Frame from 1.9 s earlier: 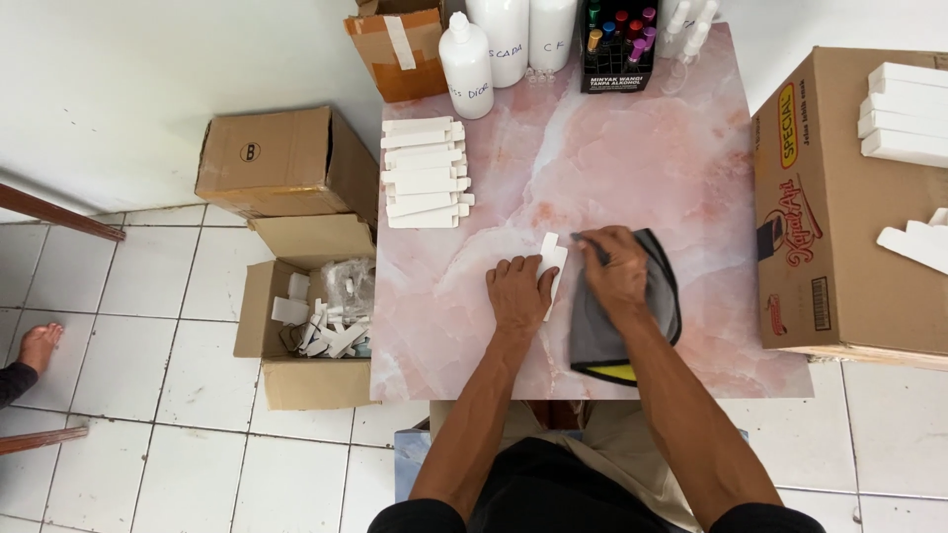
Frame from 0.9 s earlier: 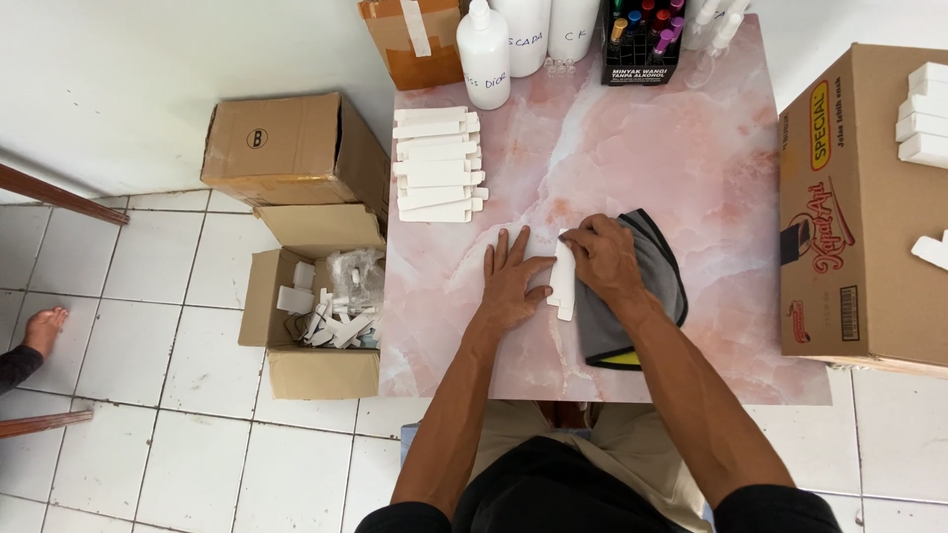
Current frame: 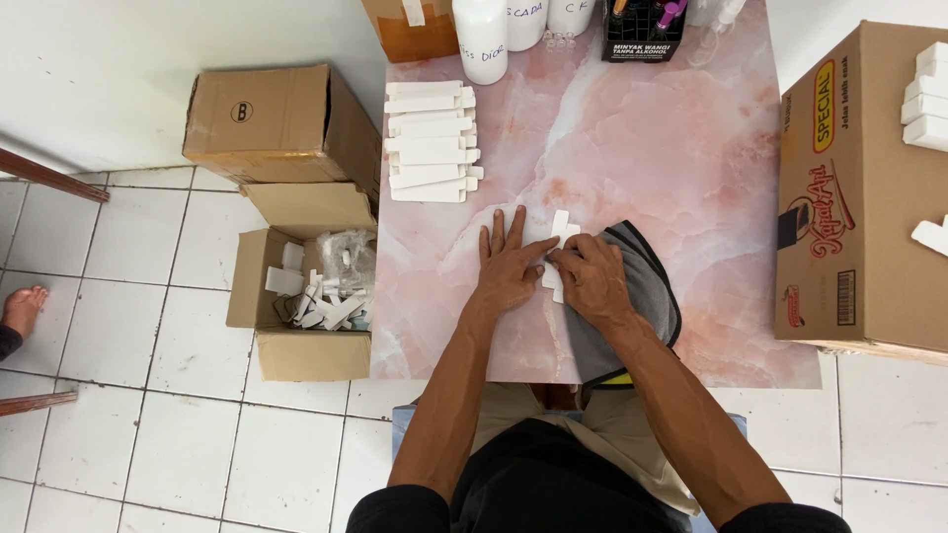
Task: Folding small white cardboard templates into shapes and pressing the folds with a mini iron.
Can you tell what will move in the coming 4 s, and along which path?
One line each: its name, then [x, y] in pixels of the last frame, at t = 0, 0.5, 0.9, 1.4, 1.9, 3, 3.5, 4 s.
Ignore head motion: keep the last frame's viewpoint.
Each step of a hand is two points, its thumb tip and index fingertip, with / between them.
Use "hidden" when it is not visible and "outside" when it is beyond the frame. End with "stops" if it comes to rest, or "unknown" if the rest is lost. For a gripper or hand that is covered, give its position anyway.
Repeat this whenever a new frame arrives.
grey and yellow cloth with black trim: [621, 303] [620, 319] [625, 326] [630, 332] [632, 339] [626, 339] [630, 341] [618, 319]
right hand: [558, 258]/[551, 260] [554, 275]/[547, 279] [561, 281]/[554, 286] [569, 285]/[560, 292] [567, 295]/[559, 301] [561, 295]/[557, 299] [566, 299]/[561, 303] [571, 259]/[569, 261]

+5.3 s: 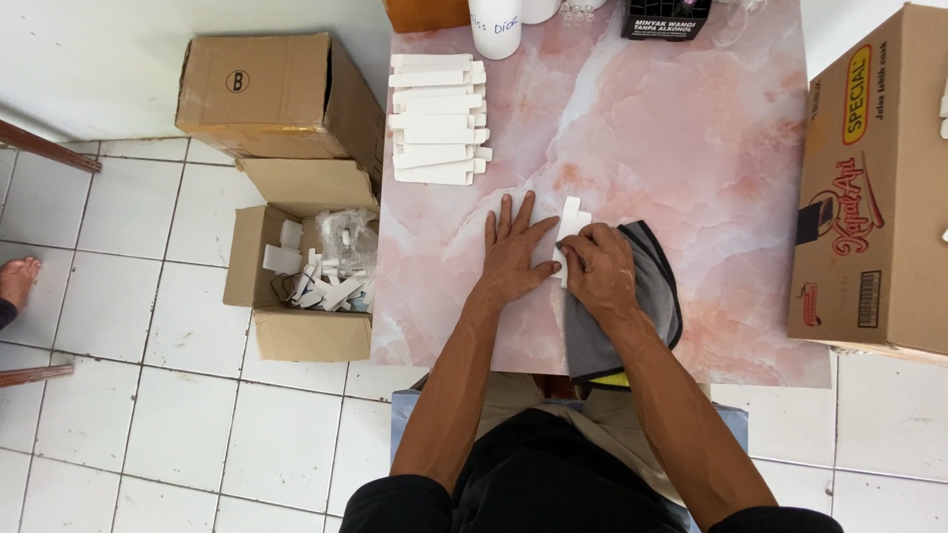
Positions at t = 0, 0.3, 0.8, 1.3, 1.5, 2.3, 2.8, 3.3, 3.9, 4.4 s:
grey and yellow cloth with black trim: [624, 302] [617, 291] [613, 271] [620, 272] [620, 274] [625, 297] [624, 309] [623, 321] [622, 325] [632, 339]
right hand: [568, 243]/[565, 248] [568, 223]/[565, 225] [575, 199]/[571, 200] [574, 206]/[570, 206] [571, 212]/[568, 213] [568, 242]/[564, 241] [565, 256]/[558, 257] [561, 269]/[555, 270] [573, 263]/[568, 269] [570, 288]/[565, 290]

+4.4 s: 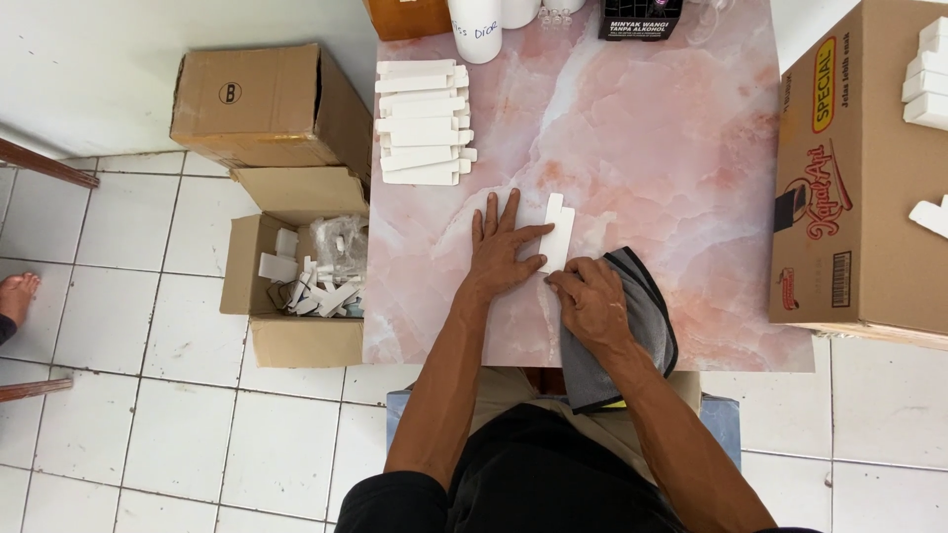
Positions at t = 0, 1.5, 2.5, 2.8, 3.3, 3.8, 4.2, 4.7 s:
grey and yellow cloth with black trim: [618, 329] [617, 324] [616, 295] [612, 296] [603, 264] [610, 268] [613, 286] [612, 313]
left hand: [545, 259]/[553, 226] [545, 260]/[543, 219] [545, 259]/[544, 218] [544, 258]/[544, 218] [543, 262]/[544, 218] [542, 266]/[532, 201] [538, 266]/[544, 208] [537, 248]/[544, 212]
right hand: [556, 281]/[551, 283] [566, 267]/[560, 270] [557, 240]/[554, 242] [552, 238]/[548, 244] [554, 201]/[553, 201] [552, 214]/[545, 211] [552, 240]/[543, 239] [549, 267]/[541, 272]

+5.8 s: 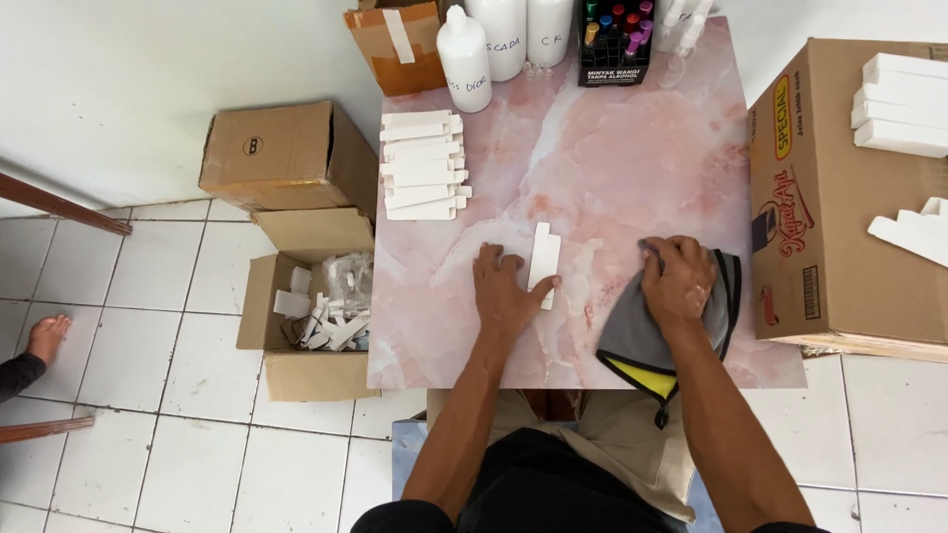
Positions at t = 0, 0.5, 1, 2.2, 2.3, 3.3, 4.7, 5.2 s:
grey and yellow cloth with black trim: [671, 321] [673, 325] [672, 324] [603, 290] [606, 294] [679, 311] [682, 302] [682, 302]
left hand: [555, 281]/[521, 266] [551, 282]/[525, 271] [568, 289]/[549, 279] [552, 290]/[546, 273] [551, 287]/[545, 272] [582, 289]/[578, 259] [570, 278]/[559, 278] [567, 275]/[559, 281]
right hand: [651, 251]/[649, 242] [646, 255]/[649, 246] [647, 253]/[648, 246] [567, 227]/[565, 226] [566, 233]/[562, 232] [644, 246]/[642, 240] [566, 224]/[565, 235] [573, 214]/[560, 226]

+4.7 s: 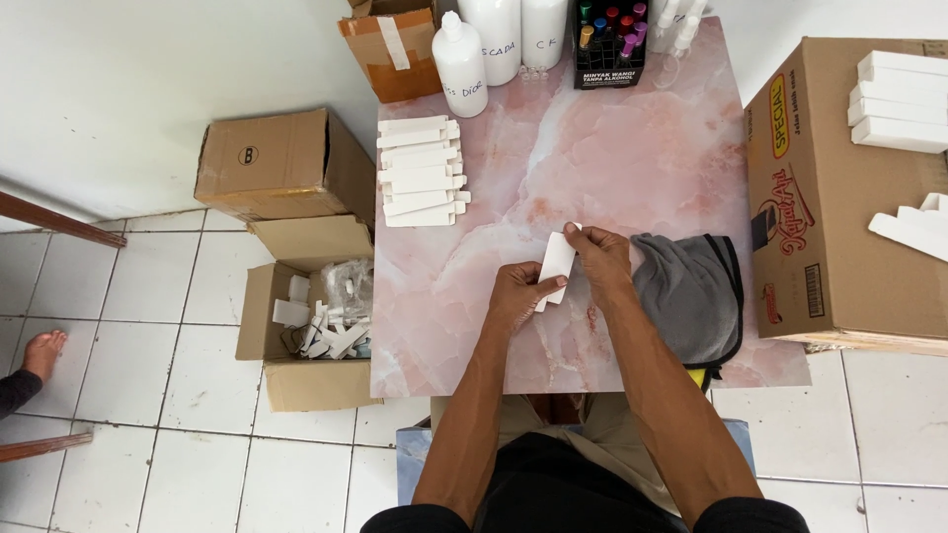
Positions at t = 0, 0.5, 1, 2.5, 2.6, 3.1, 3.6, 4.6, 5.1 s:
flat white cardboard box template: [555, 266] [556, 267] [545, 243] [534, 279] [534, 279] [550, 232] [551, 229] [539, 284] [539, 283]
left hand: [573, 281]/[562, 281] [569, 278]/[562, 285] [556, 253]/[551, 256] [535, 239]/[528, 231] [534, 241]/[528, 231] [551, 261]/[542, 235] [548, 260]/[535, 236] [549, 250]/[543, 250] [548, 248]/[543, 249]
right hand: [566, 227]/[566, 237] [573, 216]/[560, 228] [550, 268]/[548, 265] [541, 280]/[540, 285] [540, 282]/[541, 286] [549, 239]/[549, 245] [546, 260]/[549, 257] [576, 246]/[568, 240] [545, 262]/[547, 254]

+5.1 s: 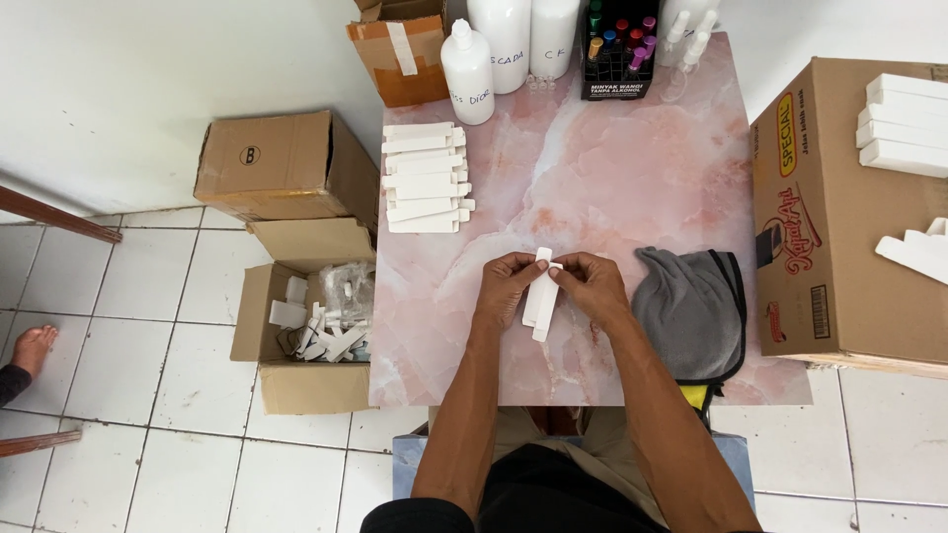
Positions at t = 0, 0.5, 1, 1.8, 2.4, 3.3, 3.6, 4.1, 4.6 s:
flat white cardboard box template: [542, 295] [542, 293] [549, 286] [552, 287] [552, 288] [548, 291] [548, 276] [552, 288] [551, 289]
grey and yellow cloth with black trim: [689, 318] [689, 318] [685, 322] [637, 329] [618, 319] [608, 311] [600, 307] [614, 320] [614, 323]
left hand: [553, 260]/[548, 261] [553, 266]/[549, 264] [546, 266]/[545, 255] [546, 284]/[550, 276] stops
right hand: [549, 273]/[551, 265] [554, 269]/[553, 270] [631, 267]/[641, 246] [594, 268]/[595, 260] [576, 253]/[573, 254] [553, 254]/[549, 257] [567, 235]/[562, 233] [568, 257]/[564, 260] [567, 257]/[564, 265]

